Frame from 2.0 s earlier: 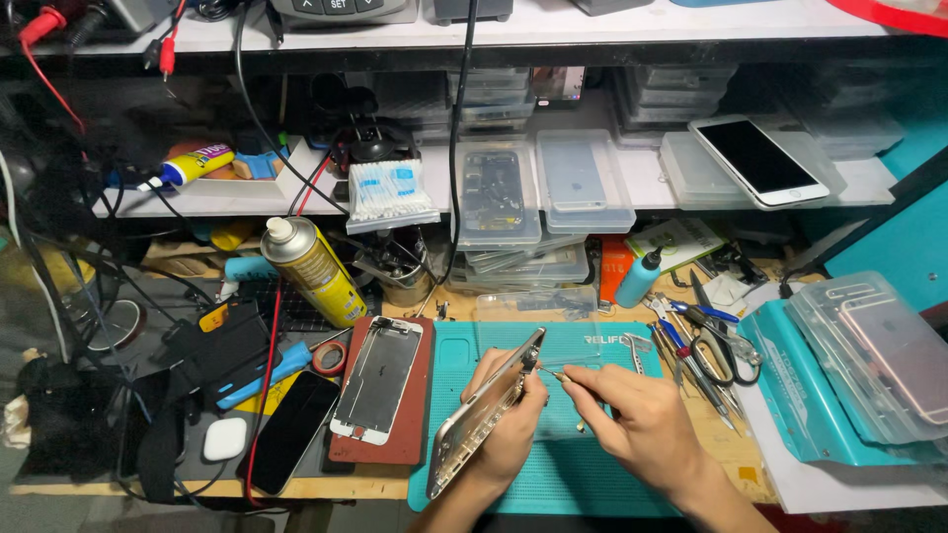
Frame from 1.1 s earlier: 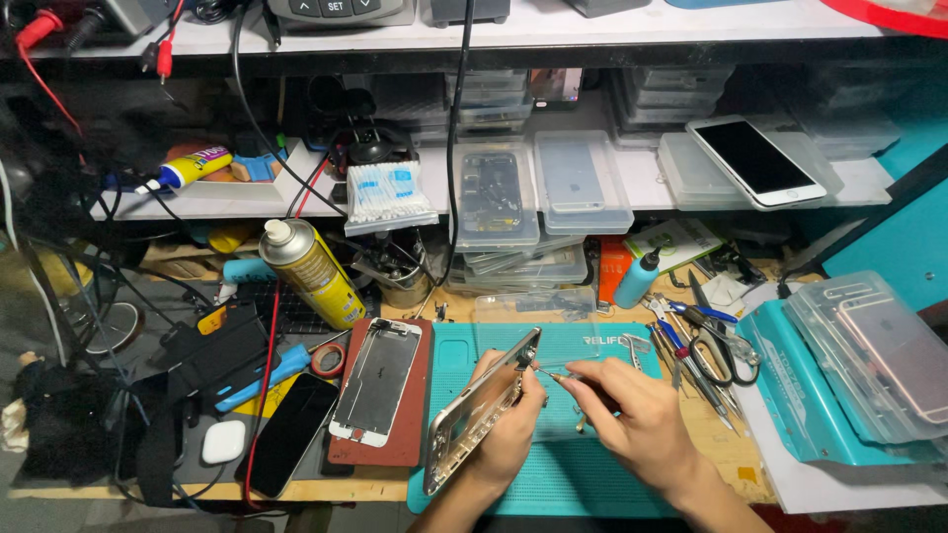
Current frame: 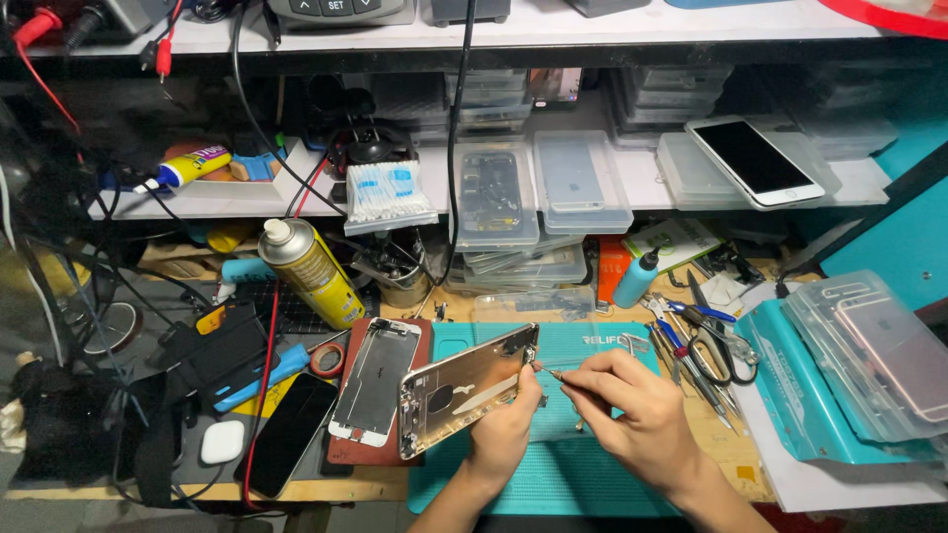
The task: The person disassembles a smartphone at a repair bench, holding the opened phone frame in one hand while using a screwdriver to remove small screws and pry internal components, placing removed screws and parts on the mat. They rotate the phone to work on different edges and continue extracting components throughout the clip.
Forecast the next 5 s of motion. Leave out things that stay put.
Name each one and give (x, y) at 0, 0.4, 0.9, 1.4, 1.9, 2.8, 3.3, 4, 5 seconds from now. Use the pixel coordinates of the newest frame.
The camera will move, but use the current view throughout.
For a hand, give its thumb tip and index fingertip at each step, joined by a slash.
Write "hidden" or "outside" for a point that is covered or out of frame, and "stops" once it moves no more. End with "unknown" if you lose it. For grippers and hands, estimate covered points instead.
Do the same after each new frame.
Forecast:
gold phone rear housing: (468, 391) (459, 396) (466, 400) (471, 394) (565, 366) (597, 355) (578, 360) (553, 364) (538, 364)
gold precision screwdriver: (581, 386) (561, 387) (566, 390) (566, 387) (659, 373) (704, 375) (674, 376) (642, 382) (640, 382)
left hand: (532, 371)/(537, 367) (522, 377)/(525, 370) (524, 379)/(525, 373) (539, 374)/(543, 376) (615, 353)/(615, 360) (639, 351)/(639, 358) (619, 360)/(618, 369) (591, 363)/(593, 377) (575, 367)/(579, 371)
right hand: (570, 388)/(566, 374) (549, 391)/(546, 376) (552, 393)/(551, 377) (566, 392)/(569, 373) (638, 373)/(639, 356) (677, 375)/(682, 359) (649, 376)/(650, 363) (620, 384)/(625, 367) (626, 382)/(625, 364)

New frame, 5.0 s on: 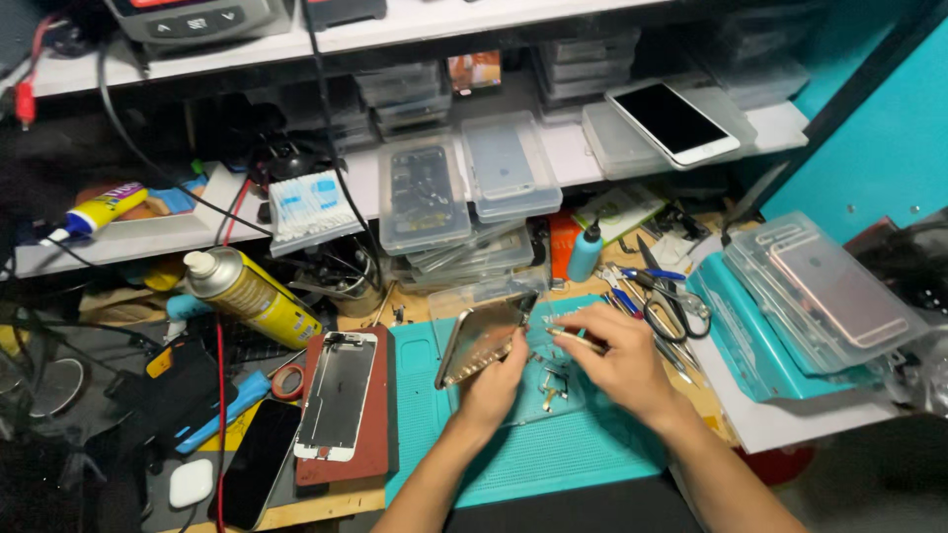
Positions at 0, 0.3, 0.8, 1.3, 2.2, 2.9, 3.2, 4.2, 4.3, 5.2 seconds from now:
gold phone rear housing: (484, 339) (449, 333) (426, 340) (422, 338) (403, 332) (406, 331) (438, 325) (444, 342) (443, 342) (435, 349)
gold precision screwdriver: (578, 339) (639, 310) (593, 314) (556, 318) (551, 319) (569, 315) (596, 304) (581, 321) (581, 321) (566, 339)
left hand: (519, 336)/(526, 339) (493, 337)/(497, 337) (465, 343)/(473, 350) (436, 344)/(448, 346) (426, 344)/(428, 336) (423, 342)/(440, 332) (457, 342)/(477, 332) (477, 357)/(510, 348) (475, 357)/(510, 348) (495, 359)/(508, 362)
right hand: (564, 341)/(562, 325) (633, 306)/(612, 300) (576, 322)/(566, 311) (549, 326)/(550, 323) (543, 329)/(546, 324) (559, 322)/(554, 317) (588, 309)/(582, 298) (568, 330)/(561, 317) (567, 330)/(563, 317) (554, 349)/(547, 336)

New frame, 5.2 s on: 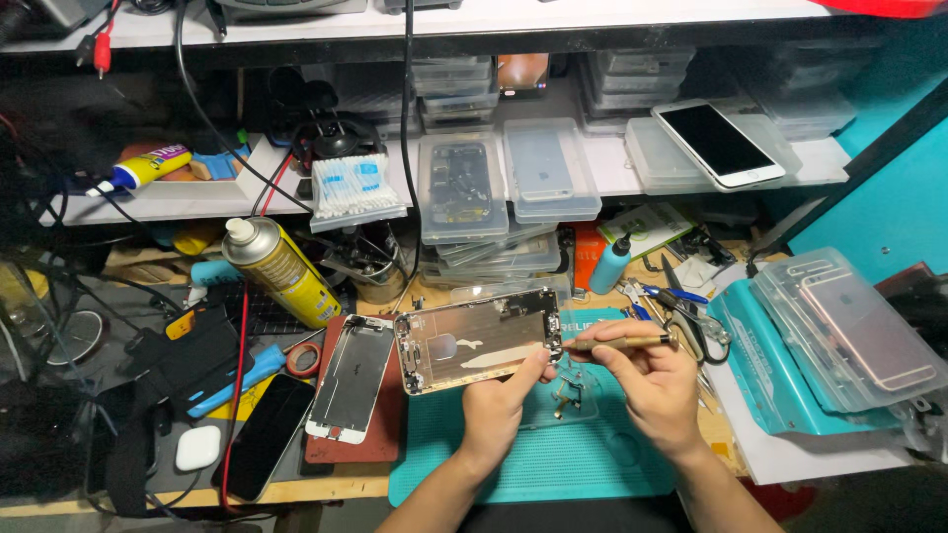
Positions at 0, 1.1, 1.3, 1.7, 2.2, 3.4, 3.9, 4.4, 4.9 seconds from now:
gold phone rear housing: (477, 341) (471, 341) (470, 339) (470, 339) (463, 349) (481, 395) (480, 387) (481, 376) (505, 356)
gold precision screwdriver: (618, 343) (611, 350) (608, 348) (610, 349) (602, 361) (574, 368) (574, 361) (569, 353) (596, 348)
left hand: (538, 357)/(549, 362) (531, 356)/(537, 359) (530, 353)/(536, 356) (530, 353)/(534, 354) (525, 355)/(529, 358) (511, 360)/(507, 323) (514, 353)/(509, 338) (516, 347)/(511, 332) (534, 341)/(539, 337)
right hand: (603, 352)/(598, 339) (592, 362)/(588, 346) (590, 358)/(586, 346) (591, 358)/(586, 345) (579, 368)/(582, 349) (558, 374)/(569, 353) (561, 357)/(561, 349) (554, 360)/(556, 343) (573, 350)/(574, 335)

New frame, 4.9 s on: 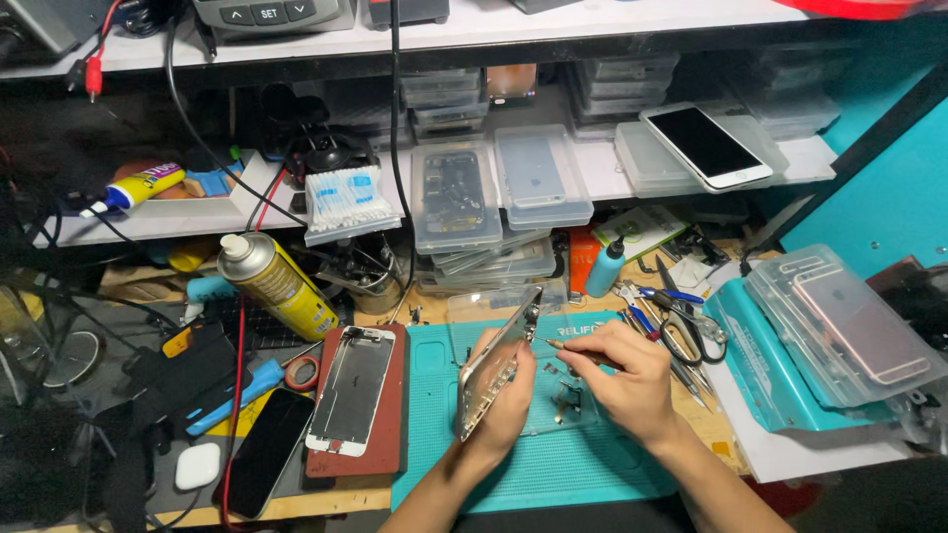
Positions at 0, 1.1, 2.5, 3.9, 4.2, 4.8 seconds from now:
gold phone rear housing: (498, 364) (434, 352) (429, 350) (417, 341) (421, 341) (414, 347)
gold precision screwdriver: (587, 354) (574, 361) (563, 378) (563, 359) (572, 343) (555, 344)
left hand: (526, 349)/(531, 344) (470, 354)/(483, 348) (468, 361)/(477, 365) (458, 351)/(471, 355) stops
right hand: (564, 356)/(565, 342) (566, 368)/(568, 361) (564, 386)/(543, 373) (548, 366)/(547, 375) (567, 341)/(552, 364) (546, 348)/(546, 349)

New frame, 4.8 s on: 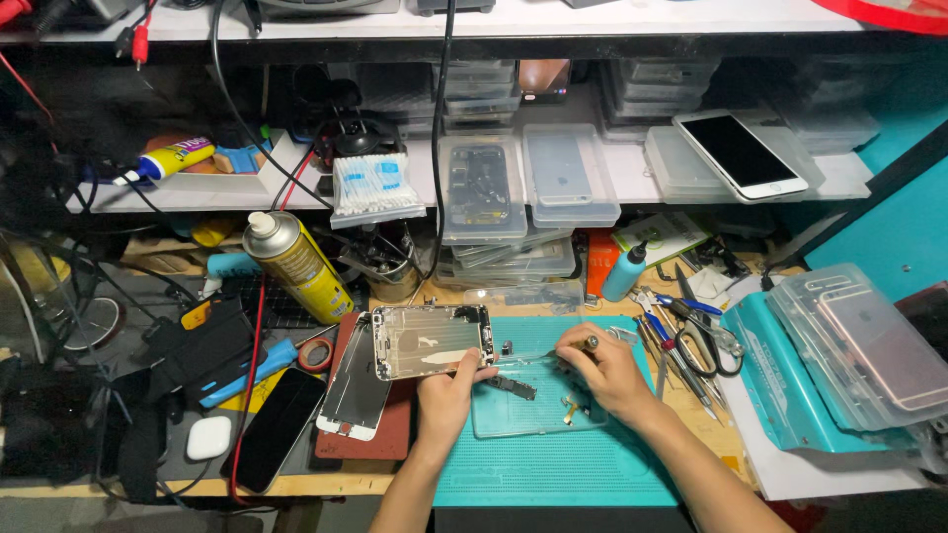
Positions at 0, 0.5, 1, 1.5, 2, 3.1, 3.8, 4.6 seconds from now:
gold phone rear housing: (432, 341) (420, 343) (449, 342) (448, 354) (451, 354) (462, 373) (503, 400) (515, 393)
gold precision screwdriver: (575, 348) (584, 340) (589, 354) (578, 378) (578, 376) (580, 379) (581, 381) (588, 376)
left hand: (473, 351)/(485, 353) (462, 349)/(481, 342) (504, 351)/(520, 338) (511, 355)/(528, 345) (514, 355)/(530, 345) (519, 364)/(531, 356) (524, 370)/(529, 326) (534, 365)/(543, 329)
right hand: (566, 351)/(566, 352) (582, 340)/(577, 339) (587, 362)/(587, 345) (564, 383)/(559, 363) (563, 382)/(559, 364) (564, 383)/(559, 365) (564, 383)/(570, 367) (568, 379)/(575, 365)

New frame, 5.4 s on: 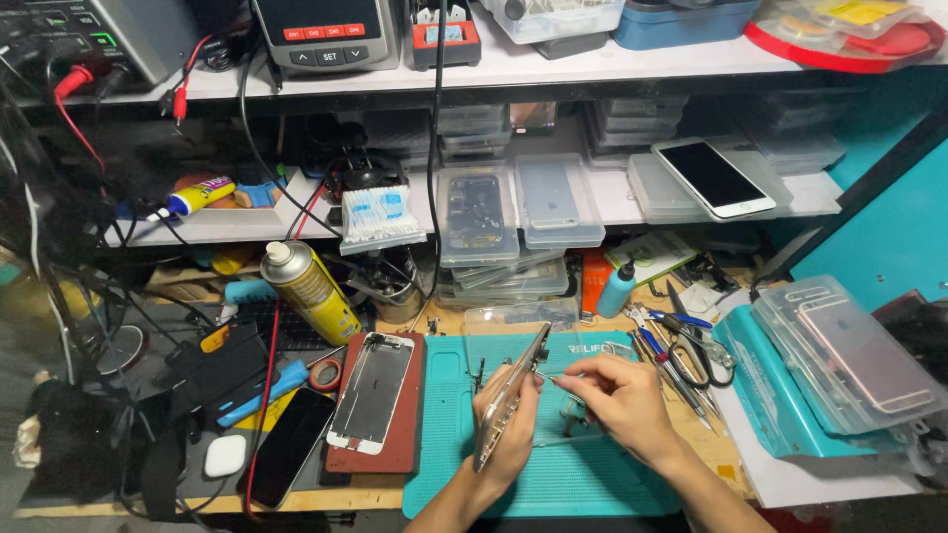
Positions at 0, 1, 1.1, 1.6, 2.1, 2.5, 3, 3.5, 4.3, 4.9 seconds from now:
gold phone rear housing: (511, 395) (499, 372) (488, 364) (426, 361) (415, 357) (438, 357) (446, 364) (452, 367) (458, 377) (453, 368)
gold precision screwdriver: (584, 381) (575, 373) (583, 376) (572, 378) (572, 366) (569, 372) (565, 370) (570, 365) (564, 364) (564, 371)
left hand: (530, 377)/(539, 380) (519, 358)/(530, 363) (503, 353)/(516, 358) (462, 357)/(481, 348) (467, 348)/(485, 342) (495, 356)/(514, 352) (504, 364)/(520, 358) (510, 368)/(528, 363) (514, 374)/(530, 364) (510, 373)/(529, 377)
right hand: (564, 385)/(566, 375) (559, 380)/(563, 371) (571, 380)/(572, 369) (571, 380)/(571, 373) (562, 373)/(560, 362) (552, 375)/(547, 361) (549, 373)/(545, 358) (553, 365)/(550, 349) (549, 365)/(546, 348) (550, 374)/(545, 360)

